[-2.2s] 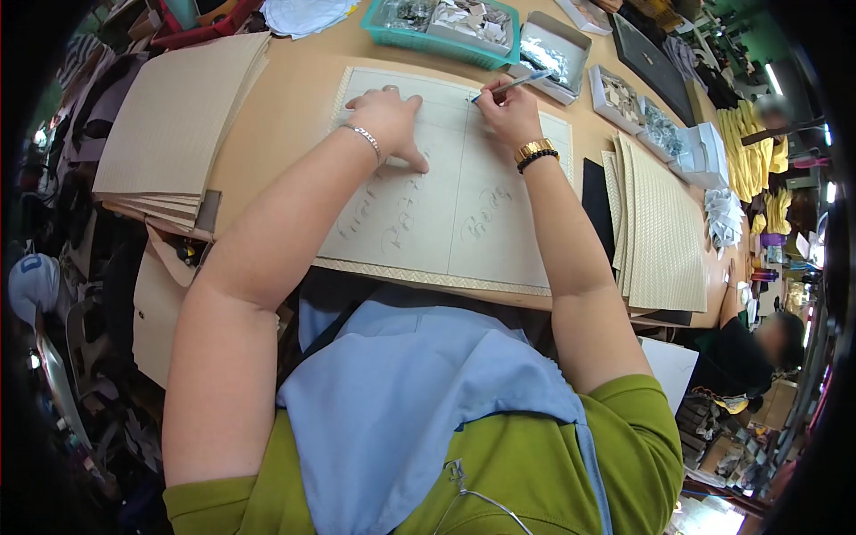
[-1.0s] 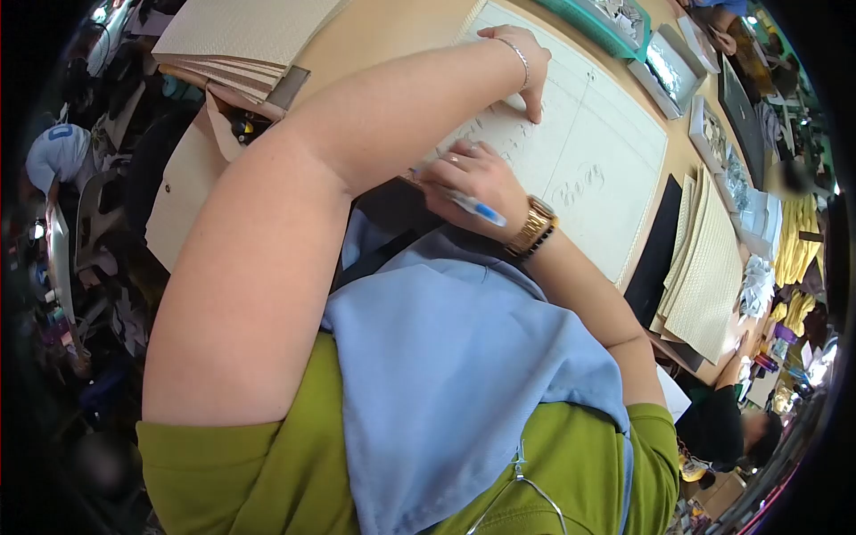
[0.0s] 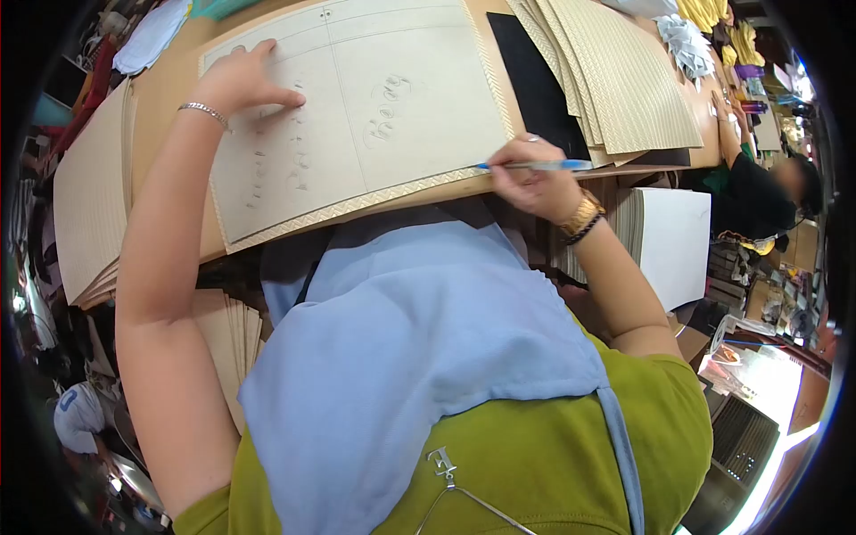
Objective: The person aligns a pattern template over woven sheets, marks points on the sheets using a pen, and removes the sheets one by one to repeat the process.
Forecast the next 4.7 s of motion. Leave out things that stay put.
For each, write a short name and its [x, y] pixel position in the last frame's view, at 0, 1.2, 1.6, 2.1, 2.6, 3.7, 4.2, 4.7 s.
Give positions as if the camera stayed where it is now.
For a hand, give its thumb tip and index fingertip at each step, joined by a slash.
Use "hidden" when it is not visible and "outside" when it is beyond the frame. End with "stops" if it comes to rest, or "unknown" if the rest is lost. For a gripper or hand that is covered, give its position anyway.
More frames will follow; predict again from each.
grey cardboard pattern template: [348, 120] [265, 142] [293, 127] [321, 117] [315, 141] [94, 355] [75, 321] [75, 297]
blue ballpoint pen: [532, 166] [539, 140] [532, 138] [499, 154] [524, 156] [511, 111] [489, 71] [418, 5]
cream woven sheet: [368, 202] [426, 86] [448, 70] [452, 31] [452, 31] [341, 103] [332, 100] [329, 107]
left hand: [292, 105]/[268, 42] [172, 168]/[139, 156] [188, 157]/[159, 149] [215, 157]/[184, 137] [178, 177]/[182, 155] [117, 203]/[119, 205] [131, 185]/[133, 187] [134, 183]/[134, 188]
right hand: [495, 170]/[498, 166] [505, 130]/[515, 108] [502, 126]/[512, 106] [478, 142]/[483, 120] [494, 132]/[491, 122] [489, 96]/[495, 77] [465, 41]/[456, 35] [372, 8]/[371, 3]

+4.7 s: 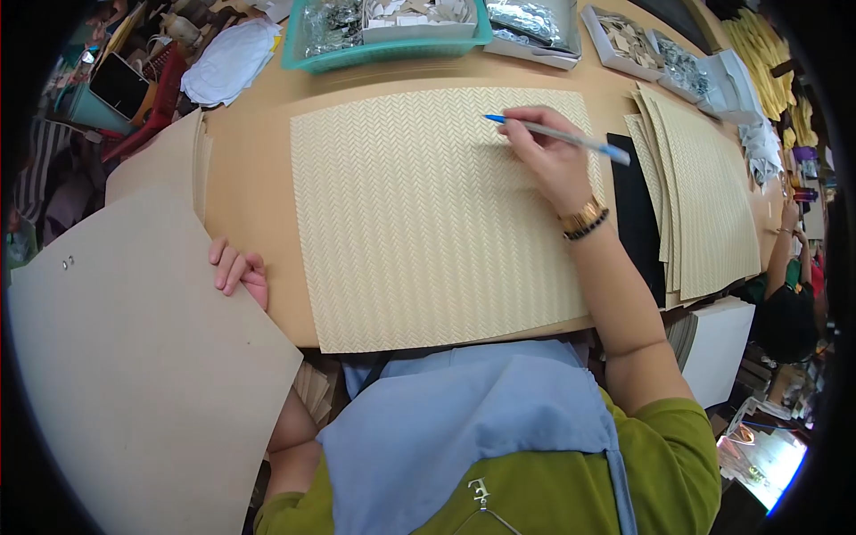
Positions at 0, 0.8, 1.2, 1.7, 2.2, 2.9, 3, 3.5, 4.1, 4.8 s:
grey cardboard pattern template: [144, 368] [151, 348] [152, 348] [154, 345] [153, 350] [134, 375] [133, 379] [123, 361] [436, 206] [422, 228]
blue ballpoint pen: [556, 135] [510, 105] [513, 107] [504, 107] [505, 105] [599, 234] [597, 229] [803, 230] [691, 281] [741, 234]
cream woven sheet: [441, 217] [441, 217] [441, 217] [441, 217] [441, 217] [451, 217] [448, 215] [710, 187] [730, 236] [699, 187]
left hand: [213, 255]/[214, 261] [215, 254]/[214, 260] [216, 253]/[213, 260] [217, 251]/[215, 261] [215, 252]/[215, 260] [205, 258]/[215, 260] [204, 258]/[216, 260] [211, 253]/[217, 256] [249, 221]/[265, 202] [253, 236]/[272, 225]
right hand: [508, 126]/[505, 114] [462, 105]/[468, 107] [463, 105]/[467, 106] [457, 109]/[462, 109] [459, 108]/[463, 109] [574, 218]/[595, 195] [572, 217]/[590, 195] [796, 201]/[800, 197] [694, 257]/[657, 204] [730, 223]/[752, 209]

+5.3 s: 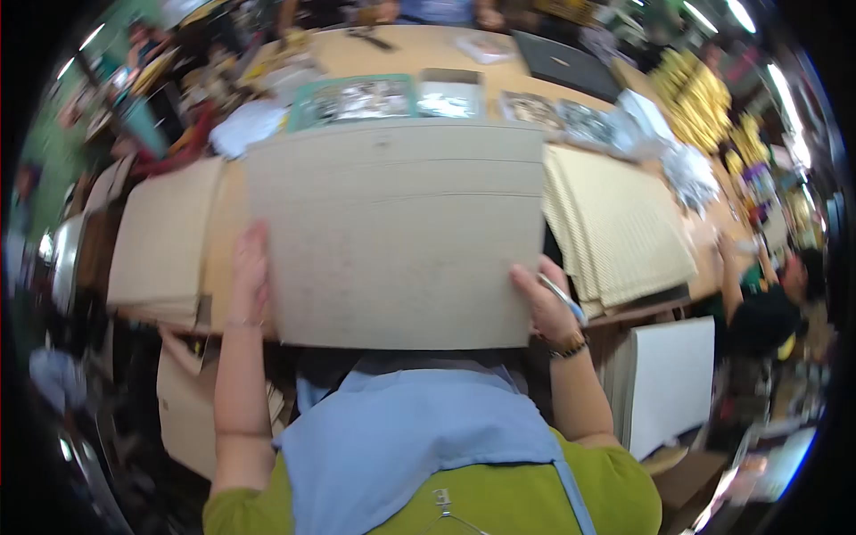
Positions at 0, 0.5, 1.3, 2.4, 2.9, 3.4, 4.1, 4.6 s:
grey cardboard pattern template: [399, 234] [531, 140] [575, 162] [387, 243] stops
blue ballpoint pen: [559, 294] [655, 302] [684, 293] [511, 247] [495, 190] stops
cream woven sheet: [163, 234] [155, 239] [394, 257] [396, 332] stops
left hand: [255, 223]/[265, 219] [213, 244]/[193, 240] [337, 253]/[325, 208] [304, 224]/[286, 192] stops
right hand: [515, 269]/[514, 252] [642, 246]/[636, 231] [678, 247]/[666, 229] [488, 237]/[499, 215] [472, 192]/[483, 169] stops

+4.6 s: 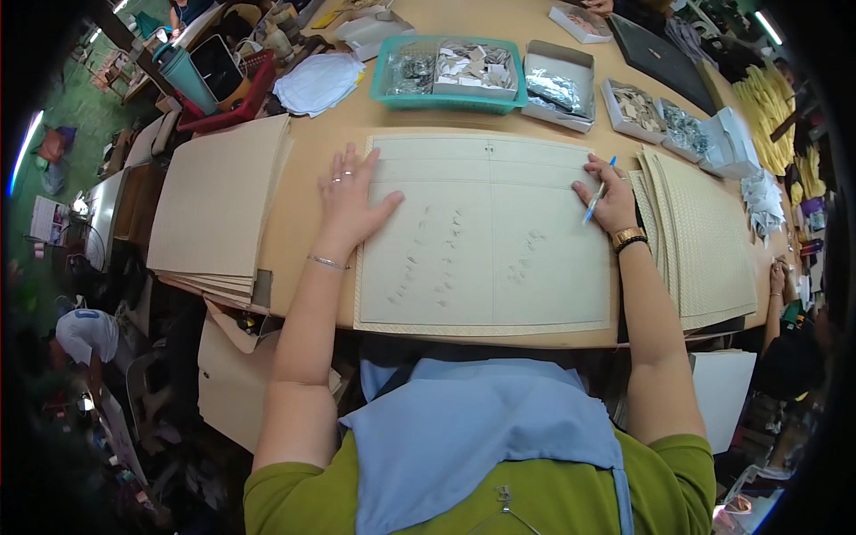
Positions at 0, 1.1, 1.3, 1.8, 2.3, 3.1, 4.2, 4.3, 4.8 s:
grey cardboard pattern template: [487, 234] [478, 245] [474, 247] [475, 250] [475, 251] [486, 233] hidden hidden [487, 234]
blue ballpoint pen: [599, 191] [401, 110] [392, 112] [389, 115] [415, 121] [519, 125] [516, 124] [520, 126] [536, 127]
left hand: [402, 198]/[378, 153] [457, 216]/[428, 163] [457, 216]/[426, 164] [458, 218]/[426, 166] [458, 217]/[432, 165] [462, 217]/[443, 166] unknown
right hand: [577, 187]/[589, 170] [377, 129]/[383, 128] [372, 132]/[380, 129] [373, 132]/[379, 129] [389, 135]/[389, 132] [491, 144]/[495, 143] [492, 142]/[496, 143] [495, 141]/[499, 143] [502, 138]/[507, 139]

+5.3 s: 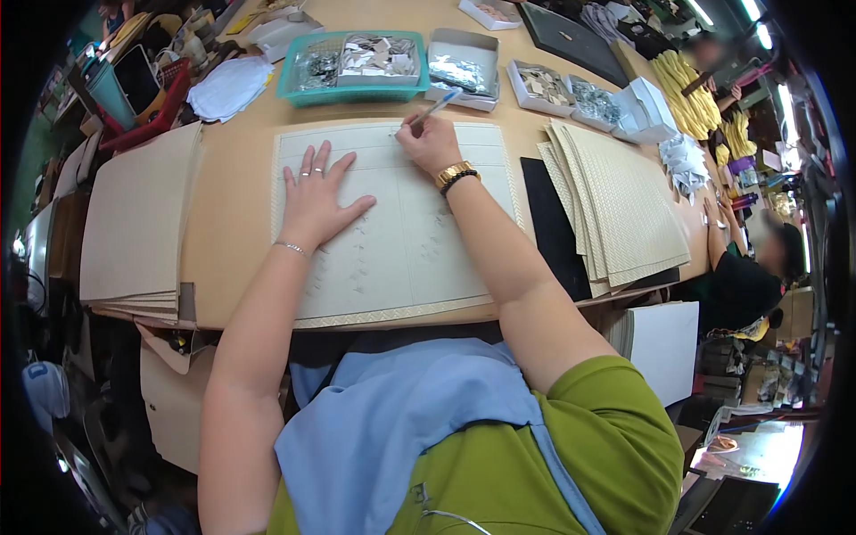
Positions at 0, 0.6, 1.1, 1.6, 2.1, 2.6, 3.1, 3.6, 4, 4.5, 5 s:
blue ballpoint pen: [429, 111] [428, 112] [428, 111] [417, 158] [356, 308] [416, 301] [530, 295] [557, 281] [550, 270] [546, 272] [471, 315]
right hand: [401, 129]/[405, 128] [401, 128]/[406, 127] [400, 129]/[405, 128] [377, 182]/[376, 178] [334, 325]/[325, 318] [387, 313]/[384, 308] [500, 296]/[503, 295] [526, 287]/[527, 284] [536, 251]/[535, 241] [531, 253]/[533, 239] [435, 311]/[434, 308]

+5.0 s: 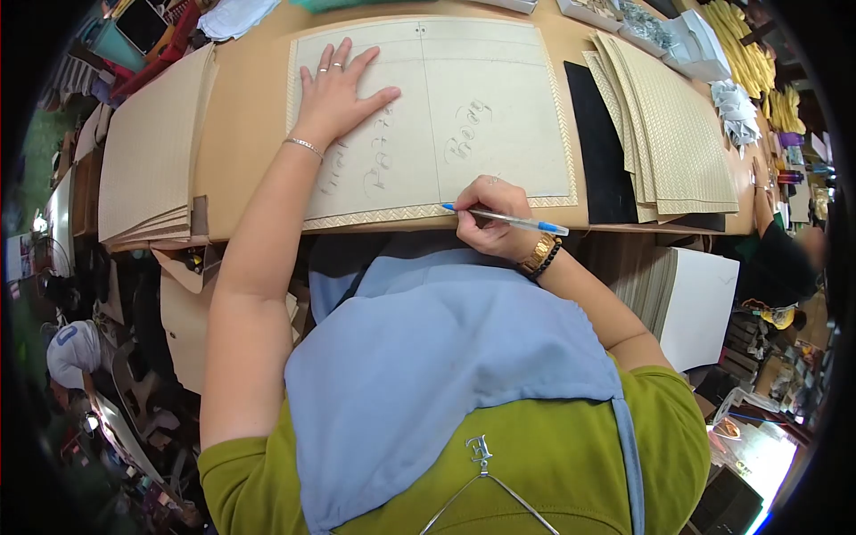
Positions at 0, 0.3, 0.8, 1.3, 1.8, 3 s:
grey cardboard pattern template: [431, 118] [432, 118] [435, 119] [437, 120] [437, 117] [344, 82]
blue ballpoint pen: [506, 218] [502, 219] [503, 222] [497, 220] [570, 168] [579, 123]
cream woven sheet: [421, 211] [421, 211] [421, 211] [421, 211] [421, 211] [519, 134]
right hand: [464, 211]/[463, 207] [463, 213]/[464, 211] [463, 215]/[464, 213] [465, 213]/[469, 214] [552, 152]/[559, 134] [575, 108]/[576, 90]

